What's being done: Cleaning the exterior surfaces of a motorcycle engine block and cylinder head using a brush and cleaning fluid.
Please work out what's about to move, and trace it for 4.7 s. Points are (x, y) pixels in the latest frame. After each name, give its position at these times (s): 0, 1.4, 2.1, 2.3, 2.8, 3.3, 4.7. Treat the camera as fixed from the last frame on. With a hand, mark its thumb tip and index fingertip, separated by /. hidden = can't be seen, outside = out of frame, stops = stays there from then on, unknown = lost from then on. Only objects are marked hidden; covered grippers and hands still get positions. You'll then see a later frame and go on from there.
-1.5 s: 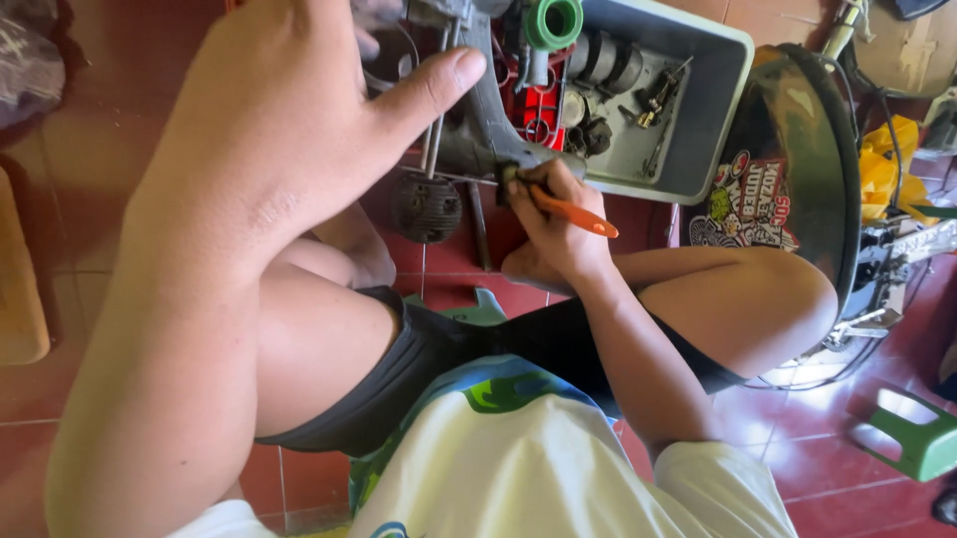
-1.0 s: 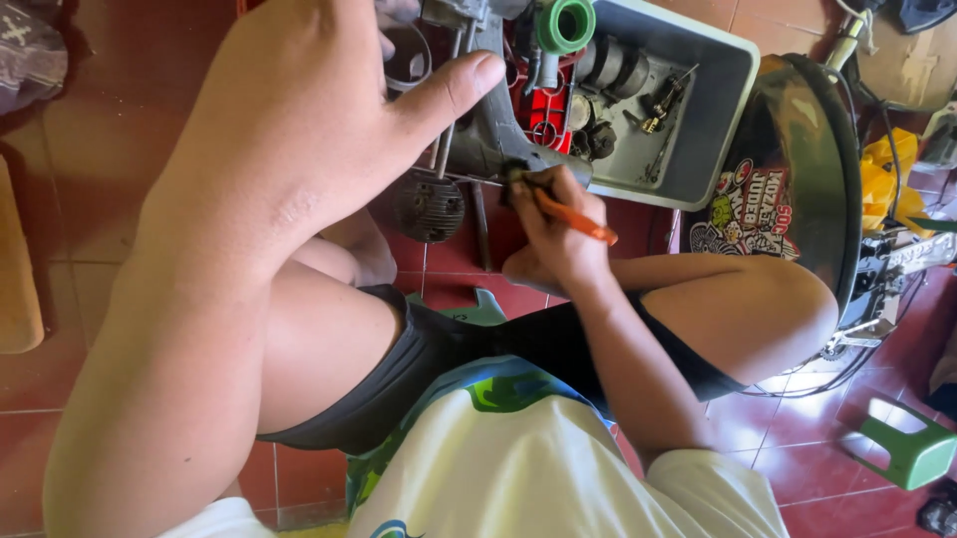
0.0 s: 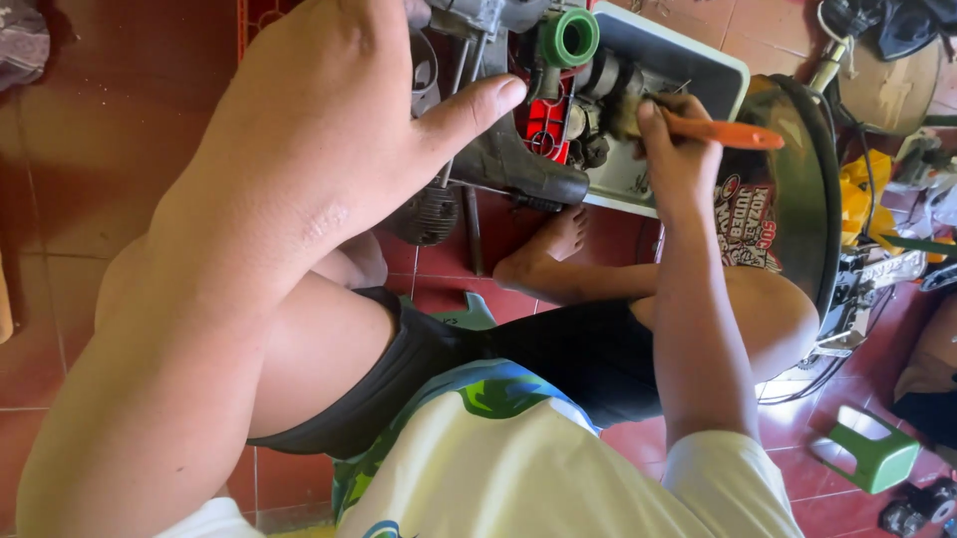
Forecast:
orange-handled paintbrush: (691, 129) (608, 155) (653, 138) (561, 188) (540, 216) (569, 225) (591, 15)
left hand: (496, 88)/(400, 7) (466, 103)/outside (472, 98)/outside (483, 96)/outside (475, 97)/outside (466, 92)/outside (662, 92)/(710, 3)
right hand: (648, 109)/(650, 105) (580, 155)/(590, 139) (622, 128)/(634, 120) (540, 185)/(549, 172) (513, 223)/(520, 212) (535, 227)/(551, 212) (564, 60)/(601, 22)

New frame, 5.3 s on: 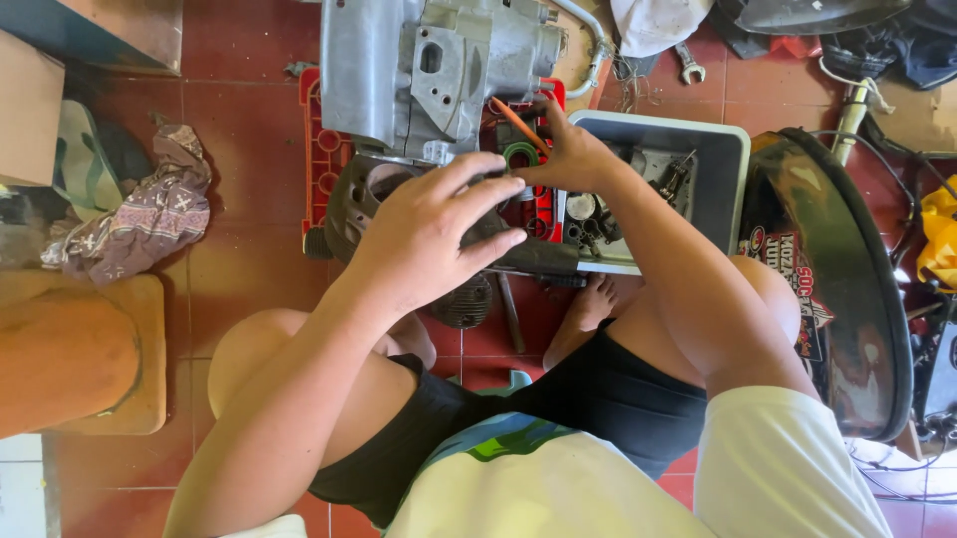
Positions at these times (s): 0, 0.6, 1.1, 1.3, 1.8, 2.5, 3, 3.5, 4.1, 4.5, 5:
orange-handled paintbrush: (526, 131) (537, 128) (696, 164) (700, 151) (688, 155) (704, 161) (673, 173) (806, 112) (662, 218) (659, 217) (664, 191)
carburetor with green intake ring: (519, 160) (519, 156) (657, 219) (670, 207) (669, 207) (671, 197) (686, 229) (765, 146) (671, 235) (671, 235) (663, 223)
left hand: (516, 231)/(515, 181) (528, 245)/(531, 202) (613, 298)/(582, 157) (640, 287)/(618, 157) (643, 268)/(628, 145) (596, 214)/(667, 219) (627, 242)/(675, 254) (612, 214)/(616, 145) (541, 214)/(530, 136) (585, 196)/(570, 136) (524, 242)/(517, 165)
right hand: (518, 181)/(538, 100) (517, 184)/(535, 119) (681, 237)/(649, 166) (703, 217)/(661, 187) (694, 250)/(654, 193) (714, 183)/(662, 153) (665, 277)/(643, 183) (739, 209)/(771, 105) (669, 253)/(674, 222) (670, 256)/(666, 231) (645, 212)/(678, 197)

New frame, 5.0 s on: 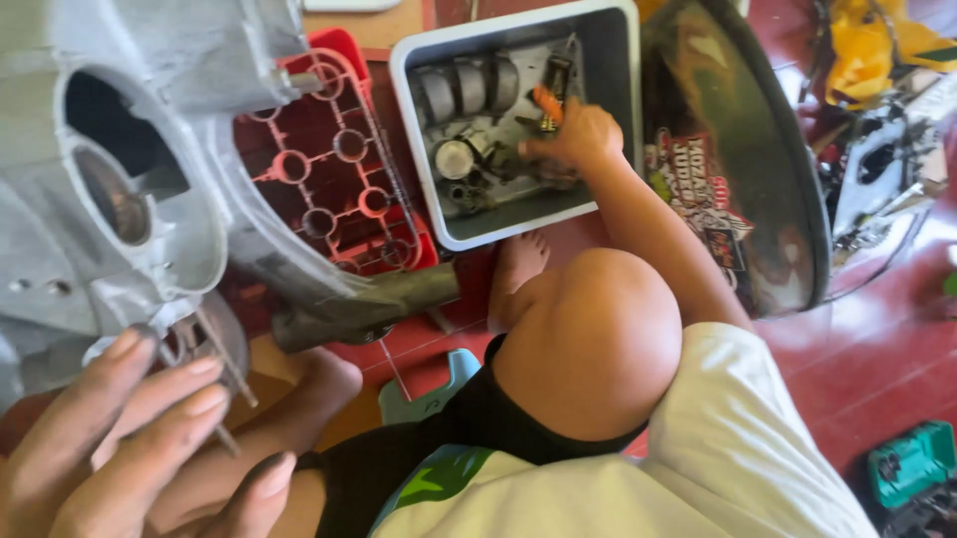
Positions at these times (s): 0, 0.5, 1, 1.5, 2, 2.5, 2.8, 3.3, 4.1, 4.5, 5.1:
orange-handled paintbrush: (552, 111) (553, 143) (562, 154) (559, 157) (558, 152) (600, 30) outside (281, 159) (243, 194) (245, 183) (280, 205)
carburetor with green intake ring: (556, 161) (551, 168) (561, 177) (559, 175) (562, 164) (548, 202) stops
finned cylinder barrel: (153, 356) (153, 356) (153, 356) (153, 356) (153, 356) (153, 356) (153, 356) (153, 356) (153, 356) (153, 356) (164, 308)
left hand: (280, 454)/(186, 404) (277, 428)/(208, 370) (280, 424)/(229, 358) (419, 338)/(421, 287) (515, 210)/(509, 176) (487, 185)/(477, 120) (140, 144)/(62, 43) outside (176, 268)/(53, 188) (156, 241)/(33, 190) (216, 316)/(93, 225)
right hand: (534, 148)/(571, 112) (536, 177)/(575, 131) (543, 194)/(578, 136) (545, 180)/(566, 167) (548, 175)/(559, 163) (564, 67)/(564, 91) (349, 3)/(379, 77) (212, 189)/(219, 145) (198, 240)/(251, 208) (205, 224)/(254, 202) (251, 242)/(247, 206)

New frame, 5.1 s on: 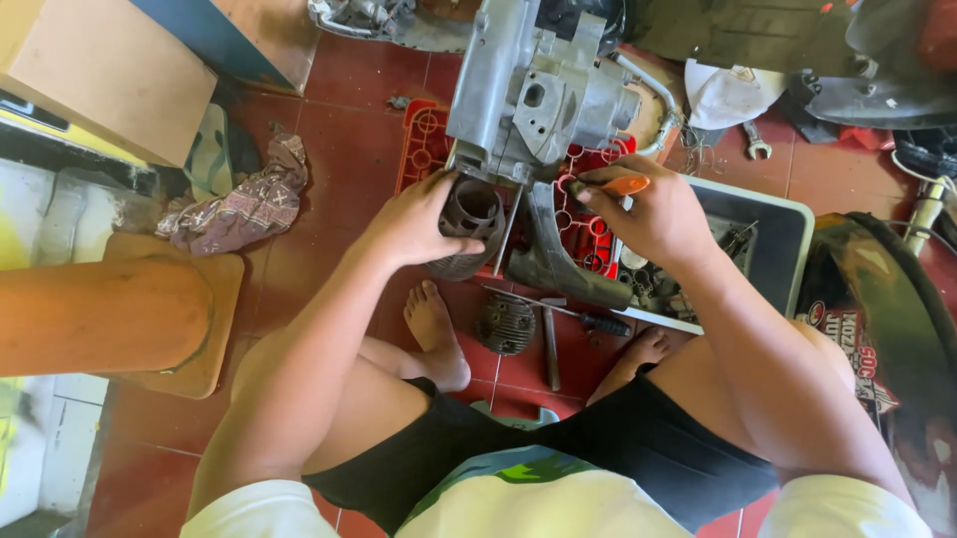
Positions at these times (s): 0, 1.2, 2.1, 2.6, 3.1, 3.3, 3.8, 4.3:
orange-handled paintbrush: (610, 187) (607, 214) (596, 227) (589, 241) (593, 242) (642, 216) (712, 251) (688, 259)
finned cylinder barrel: (465, 224) (466, 221) (472, 223) (457, 266) (429, 354) (477, 374) (638, 297) (638, 278)
left hand: (485, 244)/(456, 171) (486, 238)/(470, 187) (483, 235)/(478, 184) (458, 298)/(465, 252) (430, 383)/(416, 329) (472, 405)/(459, 346) (614, 309)/(593, 257) (618, 287)/(598, 237)
right hand: (582, 197)/(590, 181) (581, 226)/(587, 214) (575, 241)/(576, 224) (576, 253)/(574, 236) (586, 254)/(595, 251) (630, 243)/(649, 248) (702, 250)/(702, 313) (662, 259)/(655, 275)

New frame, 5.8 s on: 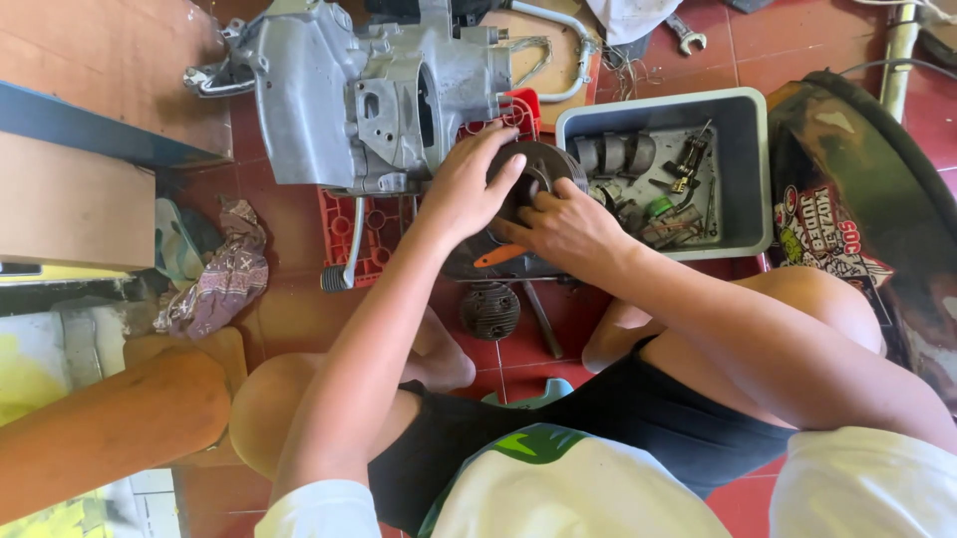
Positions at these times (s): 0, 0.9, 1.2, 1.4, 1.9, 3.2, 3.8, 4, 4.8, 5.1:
orange-handled paintbrush: (508, 251) (534, 225) (543, 223) (540, 204) (557, 155) (547, 152) (534, 189) (537, 190) (527, 121) (519, 134)
finned cylinder barrel: (532, 187) (522, 179) (522, 183) (524, 169) (516, 176) (526, 176) stops
left hand: (520, 160)/(513, 133) (505, 173)/(480, 145) (502, 177)/(461, 154) (501, 167)/(462, 173) (517, 201)/(460, 130) (507, 228)/(485, 156) (503, 225)/(484, 157) (508, 227)/(484, 156) (500, 217)/(487, 154) (496, 215)/(484, 154)
right hand: (522, 231)/(504, 222) (558, 202)/(526, 189) (561, 189)/(543, 185) (560, 175)/(534, 164) (574, 160)/(560, 145) (524, 181)/(536, 164) (526, 192)/(512, 172) (528, 200)/(521, 186) (519, 144)/(535, 137) (515, 168)/(533, 157)

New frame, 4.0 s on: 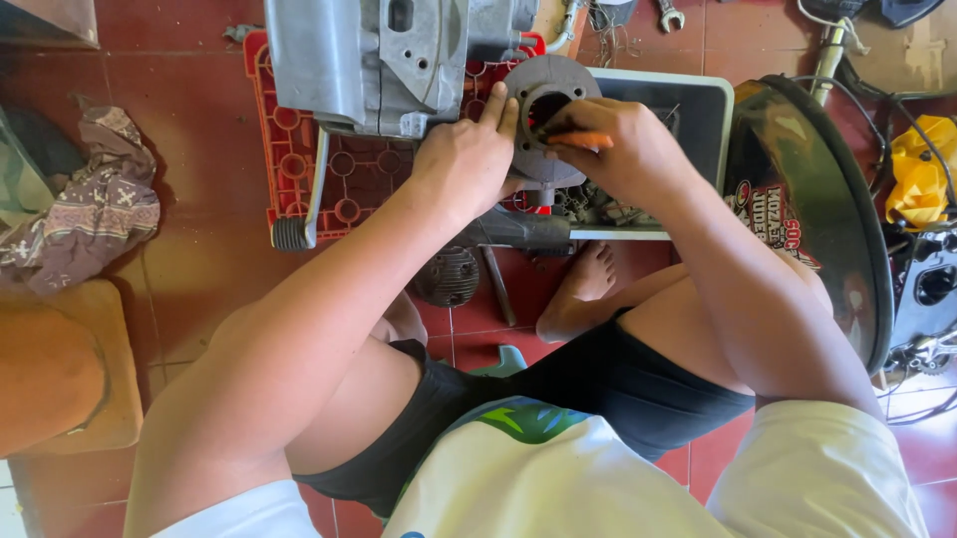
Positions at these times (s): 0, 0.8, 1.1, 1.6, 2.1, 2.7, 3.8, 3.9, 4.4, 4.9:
orange-handled paintbrush: (574, 139) (570, 57) (554, 72) (579, 56) (605, 59) (566, 130) (668, 92) (676, 90) (610, 56) (585, 78)
left hand: (518, 180)/(504, 93) (510, 167)/(508, 90) (506, 165)/(506, 89) (508, 156)/(501, 90) (505, 157)/(498, 90) (516, 157)/(500, 92) (514, 180)/(506, 106) (515, 178)/(504, 108) stops
right hand: (561, 150)/(556, 132) (556, 84)/(573, 78) (542, 111)/(563, 102) (553, 95)/(571, 87) (595, 74)/(609, 60) (573, 145)/(552, 121) (690, 98)/(679, 84) (711, 71)/(689, 76) (613, 58)/(603, 80) (584, 85)/(585, 85)

